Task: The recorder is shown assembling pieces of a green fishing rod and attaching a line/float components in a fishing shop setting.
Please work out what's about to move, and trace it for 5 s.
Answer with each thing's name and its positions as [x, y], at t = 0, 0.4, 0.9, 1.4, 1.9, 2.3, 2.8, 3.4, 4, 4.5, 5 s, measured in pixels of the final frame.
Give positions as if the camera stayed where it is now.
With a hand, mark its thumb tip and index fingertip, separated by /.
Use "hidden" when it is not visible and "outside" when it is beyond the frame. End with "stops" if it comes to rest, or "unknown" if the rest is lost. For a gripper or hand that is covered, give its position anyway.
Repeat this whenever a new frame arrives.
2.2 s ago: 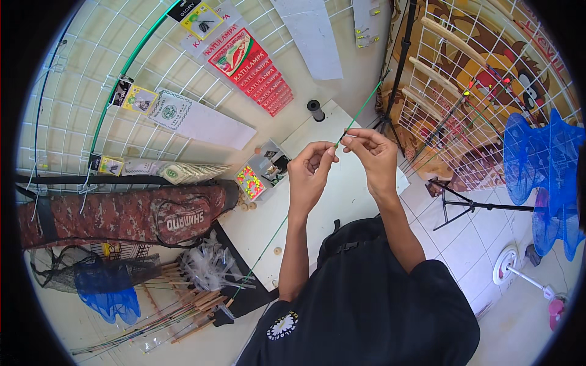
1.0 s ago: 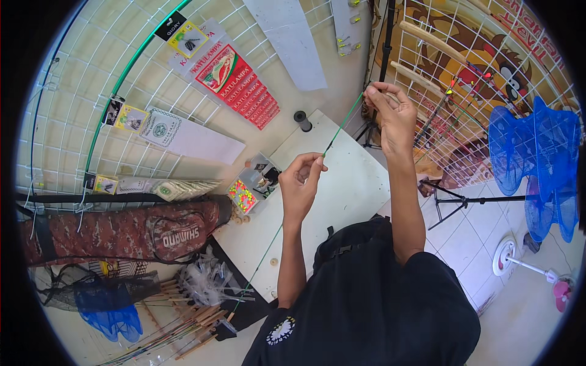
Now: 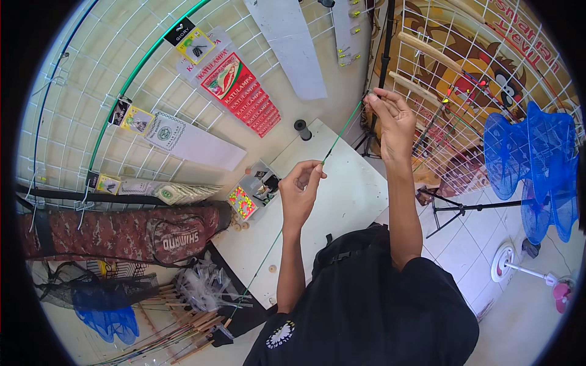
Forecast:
right hand: [372, 98]/[374, 90] [369, 97]/[372, 88] [369, 96]/[368, 89] [368, 98]/[369, 88] [369, 99]/[372, 88] [369, 102]/[373, 91] [375, 103]/[375, 96] [369, 102]/[370, 97] [367, 102]/[367, 99] [364, 101]/[380, 98] [364, 104]/[386, 95]

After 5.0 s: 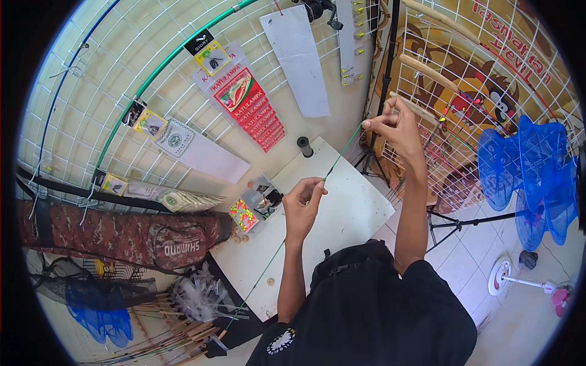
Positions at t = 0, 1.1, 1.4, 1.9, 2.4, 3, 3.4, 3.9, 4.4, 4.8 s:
thin green fishing rod: [280, 246] [281, 248] [282, 248] [281, 249] [286, 238] [300, 228] [308, 227] [315, 226] [310, 234] [310, 234]
left hand: [322, 184]/[323, 182] [323, 185]/[324, 183] [323, 185]/[324, 184] [323, 184]/[323, 181] [322, 177]/[322, 177] [333, 182]/[332, 178] [338, 189]/[336, 185] [340, 193]/[338, 189] [349, 183]/[347, 179] [343, 178]/[342, 178]
right hand: [367, 123]/[387, 114] [369, 118]/[379, 107] [370, 118]/[370, 113] [371, 115]/[373, 114] [390, 120]/[392, 120] [360, 176]/[364, 173] [353, 184]/[352, 180] [351, 181]/[350, 180] [349, 179]/[351, 173] [350, 176]/[349, 171]

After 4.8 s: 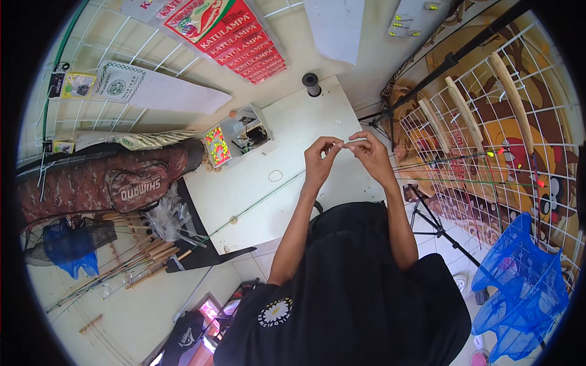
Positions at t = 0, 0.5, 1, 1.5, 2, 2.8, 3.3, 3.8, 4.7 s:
small yellow fishing float: hidden hidden hidden hidden hidden hidden [309, 157] [329, 158] [330, 159]
left hand: [341, 144]/[341, 143] [339, 141]/[338, 142] [338, 148]/[337, 149] [246, 148]/[244, 146] [218, 151]/[216, 146] [218, 150]/[216, 149] [300, 156]/[303, 155] [324, 154]/[332, 154] [324, 155]/[331, 156]
right hand: [351, 147]/[352, 140] [350, 146]/[352, 146] [345, 149]/[347, 148] [345, 153]/[348, 150] [346, 152]/[350, 151] [347, 152]/[350, 150] [337, 157]/[338, 154] stops

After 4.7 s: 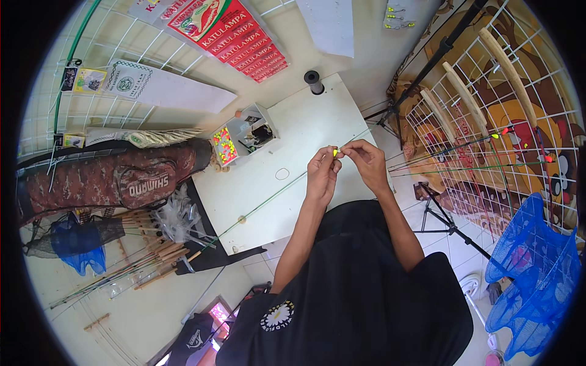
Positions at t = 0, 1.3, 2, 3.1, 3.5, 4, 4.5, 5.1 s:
small yellow fishing float: [335, 153] [337, 153] [340, 156] [343, 136] hidden hidden hidden hidden
left hand: [329, 149]/[336, 149] [332, 150]/[338, 148] [335, 150]/[341, 148] [304, 121]/[308, 122] [351, 125]/[345, 124] [354, 128]/[351, 131] [350, 124]/[348, 128] [357, 135]/[352, 124]

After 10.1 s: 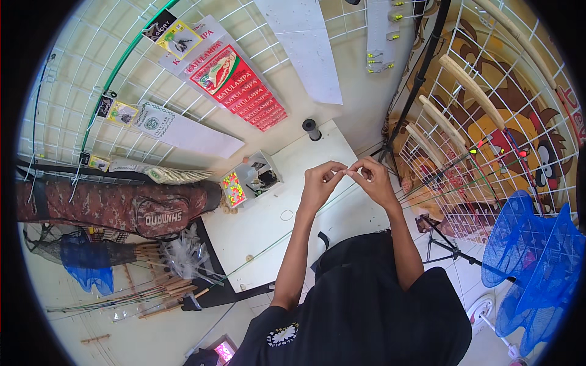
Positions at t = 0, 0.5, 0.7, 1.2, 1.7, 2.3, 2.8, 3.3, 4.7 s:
small yellow fishing float: hidden hidden [347, 176] [354, 176] [351, 182] [355, 171] [355, 169] [360, 165] [382, 158]
left hand: [343, 173]/[344, 169] [344, 165]/[343, 158] [344, 160]/[339, 149] [349, 156]/[353, 154] [351, 160]/[354, 159] [347, 157]/[347, 159] [343, 152]/[344, 153] [345, 146]/[345, 149] [348, 142]/[347, 145]
right hand: [349, 173]/[352, 172] [352, 171]/[354, 170] [354, 169]/[355, 168] [359, 166]/[359, 164] [358, 164]/[359, 164] [359, 164]/[360, 164] [362, 163]/[361, 162] [370, 156]/[367, 156] [391, 146]/[387, 148]

